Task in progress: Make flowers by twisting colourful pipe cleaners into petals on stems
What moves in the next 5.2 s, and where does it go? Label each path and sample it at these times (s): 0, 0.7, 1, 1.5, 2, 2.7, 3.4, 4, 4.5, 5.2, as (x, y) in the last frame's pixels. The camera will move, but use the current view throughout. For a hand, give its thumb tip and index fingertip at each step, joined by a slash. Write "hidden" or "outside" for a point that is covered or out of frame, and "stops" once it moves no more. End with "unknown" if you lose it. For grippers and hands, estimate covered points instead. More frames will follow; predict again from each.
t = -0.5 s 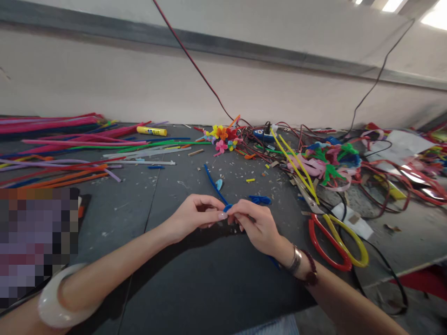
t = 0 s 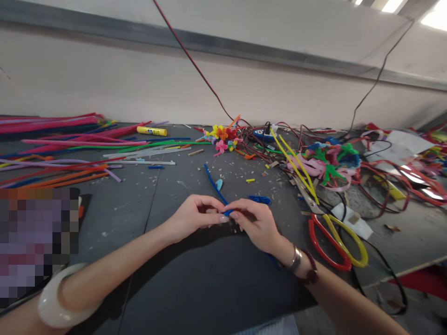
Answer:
blue pipe cleaner with folded end: (228, 213) (226, 224) (228, 227) (229, 211) (226, 208) (226, 210) (228, 207) (226, 206) (225, 212) (228, 215)
left hand: (228, 218)/(226, 216) (228, 233)/(217, 238) (234, 239)/(223, 239) (227, 215)/(230, 215) (225, 214)/(224, 217) (222, 215)/(230, 211) (226, 210)/(224, 216) (224, 208)/(227, 204) (226, 219)/(230, 208) (225, 209)/(224, 209)
right hand: (231, 214)/(224, 210) (231, 220)/(221, 218) (226, 225)/(225, 226) (230, 201)/(231, 205) (227, 210)/(223, 216) (231, 212)/(232, 223) (233, 211)/(226, 208) (238, 207)/(231, 207) (233, 209)/(229, 212) (228, 209)/(221, 214)

